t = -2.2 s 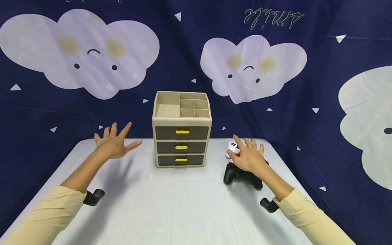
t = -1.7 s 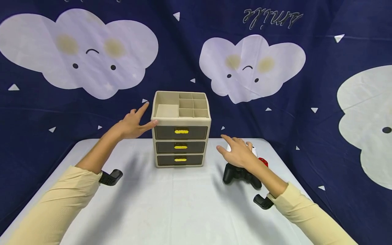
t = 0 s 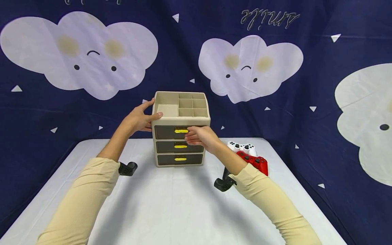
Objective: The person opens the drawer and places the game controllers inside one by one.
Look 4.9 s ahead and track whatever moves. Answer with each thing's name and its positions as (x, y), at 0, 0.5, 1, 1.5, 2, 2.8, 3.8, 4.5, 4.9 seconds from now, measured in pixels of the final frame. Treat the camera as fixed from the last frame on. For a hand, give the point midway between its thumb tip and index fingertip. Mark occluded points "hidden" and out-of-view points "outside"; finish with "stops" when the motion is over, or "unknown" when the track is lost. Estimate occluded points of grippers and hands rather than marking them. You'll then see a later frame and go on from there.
smoky translucent drawer with gold handle: (181, 132) (180, 132) (180, 136) (180, 141) (179, 143) (179, 151) stops
right hand: (186, 132) (184, 132) (185, 138) (185, 143) (183, 148) (185, 161) (213, 144) (238, 150) (244, 158)

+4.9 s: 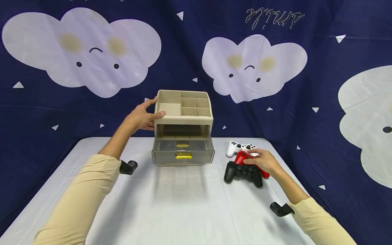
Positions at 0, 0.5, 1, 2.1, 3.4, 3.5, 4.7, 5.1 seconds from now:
black game controller: (244, 172) (244, 172) (243, 172) (242, 172) (244, 152) (244, 147) (232, 117) (219, 116)
right hand: (246, 157) (249, 165) (249, 170) (246, 171) (248, 151) (249, 146) (237, 117) (224, 116)

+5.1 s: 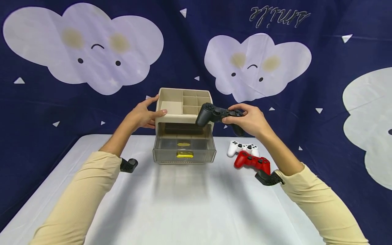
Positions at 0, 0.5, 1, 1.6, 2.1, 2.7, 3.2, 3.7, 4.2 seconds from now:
black game controller: (221, 115) (202, 117) (191, 126) (184, 133) (185, 138) (185, 140) (185, 142) (186, 143) (190, 142)
right hand: (226, 116) (208, 117) (196, 124) (189, 131) (188, 135) (188, 137) (188, 139) (188, 137) (194, 125)

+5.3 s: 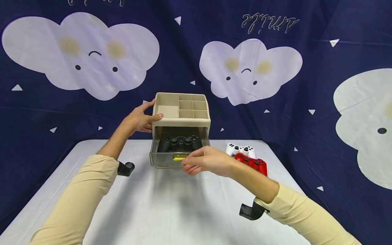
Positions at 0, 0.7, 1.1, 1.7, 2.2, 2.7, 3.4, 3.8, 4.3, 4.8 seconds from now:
smoky translucent drawer with gold handle: (181, 153) (181, 153) (181, 153) (180, 151) (180, 145) (181, 140) (181, 134) stops
right hand: (183, 165) (184, 164) (184, 162) (184, 158) (183, 150) (184, 143) (184, 136) (184, 134) (185, 137) (186, 150)

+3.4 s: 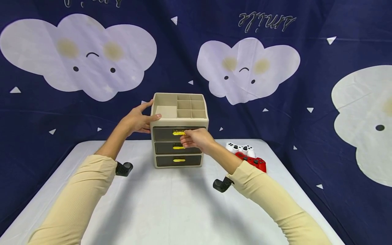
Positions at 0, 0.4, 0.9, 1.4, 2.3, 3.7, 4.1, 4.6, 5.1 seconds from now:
smoky translucent drawer with gold handle: (178, 148) (178, 148) (178, 148) (178, 148) (178, 153) (178, 163) (178, 165) stops
right hand: (182, 136) (182, 134) (183, 137) (184, 149) (182, 155) (182, 174) (183, 177) (183, 179) (185, 180)

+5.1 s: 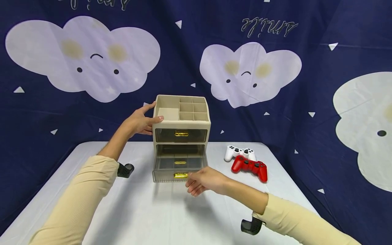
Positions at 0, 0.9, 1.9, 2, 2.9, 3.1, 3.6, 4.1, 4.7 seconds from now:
red game controller: (251, 166) (251, 166) (251, 166) (251, 166) (249, 166) (248, 165) (248, 166) (248, 166) (247, 154)
right hand: (187, 183) (213, 147) (249, 148) (251, 148) (256, 163) (256, 164) (254, 166) (254, 166) (254, 154)

